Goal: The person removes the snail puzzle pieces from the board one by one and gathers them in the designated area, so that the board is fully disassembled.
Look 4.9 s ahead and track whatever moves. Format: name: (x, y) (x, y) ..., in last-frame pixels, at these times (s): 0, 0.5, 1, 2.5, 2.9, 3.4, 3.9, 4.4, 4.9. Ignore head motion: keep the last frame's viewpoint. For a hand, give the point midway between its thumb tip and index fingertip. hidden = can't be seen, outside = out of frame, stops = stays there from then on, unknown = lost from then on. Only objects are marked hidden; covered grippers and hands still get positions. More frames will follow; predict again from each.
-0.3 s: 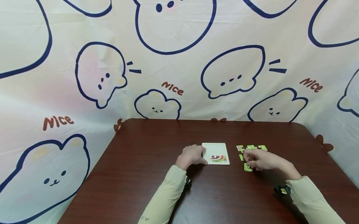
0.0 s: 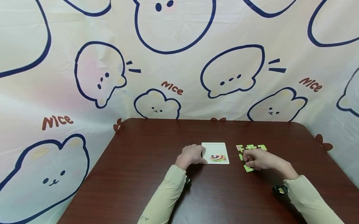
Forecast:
red striped puzzle piece: (215, 157) (215, 157) (215, 157) (215, 157) (216, 158) (216, 157) (221, 155) (237, 156) (244, 156)
right hand: (242, 164) (242, 164) (228, 158) (214, 159) (214, 158) (215, 158) (221, 157) (239, 158) (243, 157)

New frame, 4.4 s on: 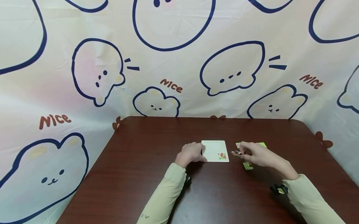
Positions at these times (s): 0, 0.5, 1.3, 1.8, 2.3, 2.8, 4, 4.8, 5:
red striped puzzle piece: (237, 154) (244, 154) (259, 163) (259, 164) stops
right hand: (239, 156) (243, 155) (256, 162) (257, 163) (257, 162) (257, 164) (226, 155) (216, 156) (216, 156)

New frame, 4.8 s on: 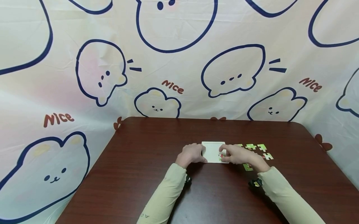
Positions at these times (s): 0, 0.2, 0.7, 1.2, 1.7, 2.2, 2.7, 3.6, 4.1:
orange and green corner puzzle piece: (222, 157) (222, 156) (223, 156) (223, 155) (228, 157) (248, 158) (267, 161) (275, 166) (276, 167)
right hand: (217, 157) (217, 157) (217, 156) (218, 154) (223, 155) (245, 156) (262, 159) (268, 163) (265, 159)

